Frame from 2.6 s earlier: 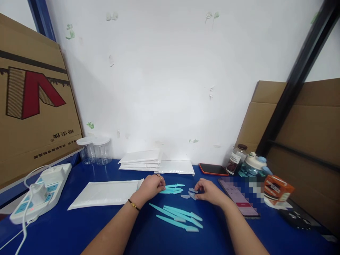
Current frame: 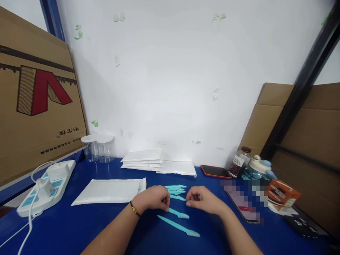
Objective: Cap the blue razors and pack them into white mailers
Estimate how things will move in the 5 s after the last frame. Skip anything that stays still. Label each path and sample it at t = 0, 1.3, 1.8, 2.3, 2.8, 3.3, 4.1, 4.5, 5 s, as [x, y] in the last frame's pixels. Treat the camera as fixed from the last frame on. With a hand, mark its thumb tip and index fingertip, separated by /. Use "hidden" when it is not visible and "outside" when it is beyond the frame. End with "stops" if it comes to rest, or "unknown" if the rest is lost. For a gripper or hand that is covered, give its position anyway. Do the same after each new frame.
left hand: [167, 214]/[167, 210] [173, 202]/[170, 202] [172, 187]/[168, 190] [173, 187]/[170, 196] [173, 189]/[171, 198] [179, 210]/[175, 210] [171, 201]/[170, 200] [172, 202]/[170, 201] [173, 204]/[172, 203]
right hand: [188, 205]/[188, 204] [191, 202]/[193, 208] [195, 199]/[193, 196] [194, 184]/[191, 185] [191, 184]/[189, 185] [194, 198]/[193, 197] [191, 206]/[193, 205] [192, 205]/[194, 205] [186, 206]/[188, 206]

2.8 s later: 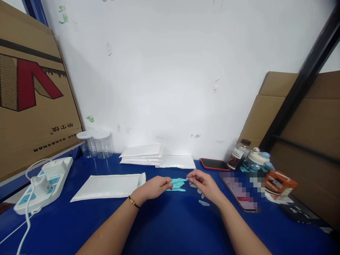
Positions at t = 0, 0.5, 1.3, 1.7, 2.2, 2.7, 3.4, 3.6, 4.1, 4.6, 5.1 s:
left hand: [172, 183]/[171, 192] [179, 202]/[175, 203] [171, 194]/[170, 193] [172, 196]/[170, 194] [172, 197]/[172, 196] [170, 189]/[172, 184] [169, 186]/[169, 185] [171, 184]/[169, 188] [173, 185]/[170, 189] [174, 187]/[174, 187] [168, 182]/[167, 182]
right hand: [190, 178]/[188, 178] [194, 190]/[193, 190] [190, 198]/[192, 197] [191, 197]/[193, 197] [186, 199]/[188, 198] [203, 195]/[200, 193] [194, 192]/[192, 191] [193, 193]/[192, 193] [192, 187]/[190, 190] [192, 185]/[189, 188] [206, 192]/[203, 192]

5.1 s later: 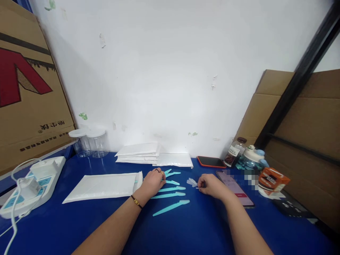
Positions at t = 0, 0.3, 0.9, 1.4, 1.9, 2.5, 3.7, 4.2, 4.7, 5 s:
left hand: [165, 181]/[164, 181] [169, 180]/[168, 181] [171, 180]/[170, 181] [172, 190]/[171, 190] [163, 181]/[162, 181] [169, 182]/[168, 182] [161, 174]/[161, 177] [168, 177]/[169, 180] [167, 179]/[166, 177] [162, 179]/[163, 181]
right hand: [203, 190]/[200, 189] [193, 180]/[193, 176] [189, 173]/[190, 173] [195, 176]/[196, 177] [191, 176]/[190, 179] [183, 182]/[182, 184] [191, 177]/[191, 176] [187, 176]/[189, 175] [195, 176]/[194, 178] [193, 184]/[192, 185]

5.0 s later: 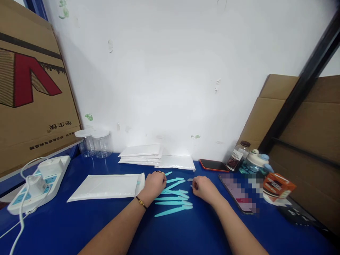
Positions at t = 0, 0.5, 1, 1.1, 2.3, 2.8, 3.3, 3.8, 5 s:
white padded mailer: [107, 187] [107, 187] [107, 187] [107, 187] [107, 187] [107, 187] [107, 187] [107, 187] [147, 195]
bunch of blue razors: [173, 197] [173, 197] [173, 197] [173, 197] [178, 198] [180, 195] [185, 180] [199, 189] [172, 170]
left hand: [165, 181]/[165, 183] [168, 181]/[167, 182] [167, 183]/[167, 183] [162, 178]/[162, 175] [178, 213]/[178, 182] [175, 203]/[176, 192] [186, 187]/[190, 172] [131, 203]/[139, 165] [165, 186]/[159, 164]
right hand: [195, 187]/[195, 188] [194, 173]/[196, 174] [190, 179]/[191, 179] [195, 179]/[193, 178] [191, 176]/[187, 176] [192, 175]/[189, 174] [176, 180]/[174, 170] [189, 179]/[188, 174] [161, 155]/[159, 156]

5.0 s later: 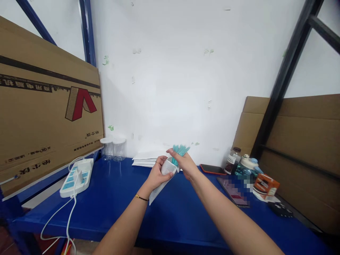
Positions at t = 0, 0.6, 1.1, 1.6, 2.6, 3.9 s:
white padded mailer: [161, 178] [153, 175] [163, 193] [169, 203] [187, 163] [182, 164]
white padded mailer: [150, 155] [150, 155] [150, 155] [150, 155] [150, 155] [148, 169]
left hand: [174, 173]/[168, 159] [164, 178]/[148, 155] [163, 170]/[167, 170] [166, 175]/[178, 188] [153, 165]/[154, 167] [146, 160]/[150, 158]
right hand: [172, 150]/[169, 152] [159, 154]/[161, 143] [173, 175]/[170, 162] [191, 184]/[187, 186] [195, 161]/[197, 160] [167, 187]/[159, 188]

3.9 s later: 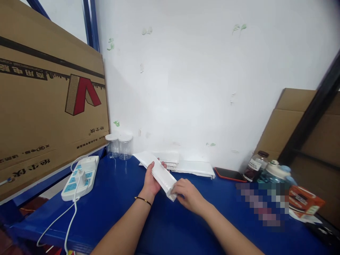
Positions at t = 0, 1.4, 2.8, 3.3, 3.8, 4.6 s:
white padded mailer: [157, 172] [165, 166] [176, 172] [159, 173] [145, 181] [145, 181]
bunch of blue razors: hidden [200, 193] [213, 201] stops
left hand: [155, 162]/[160, 159] [173, 169]/[163, 156] [173, 168]/[172, 162] [142, 171]/[140, 167] unknown
right hand: [180, 197]/[171, 197] [210, 178]/[209, 185] [193, 192]/[187, 184] [204, 186]/[199, 184] [208, 196]/[200, 188] [209, 197]/[207, 196]

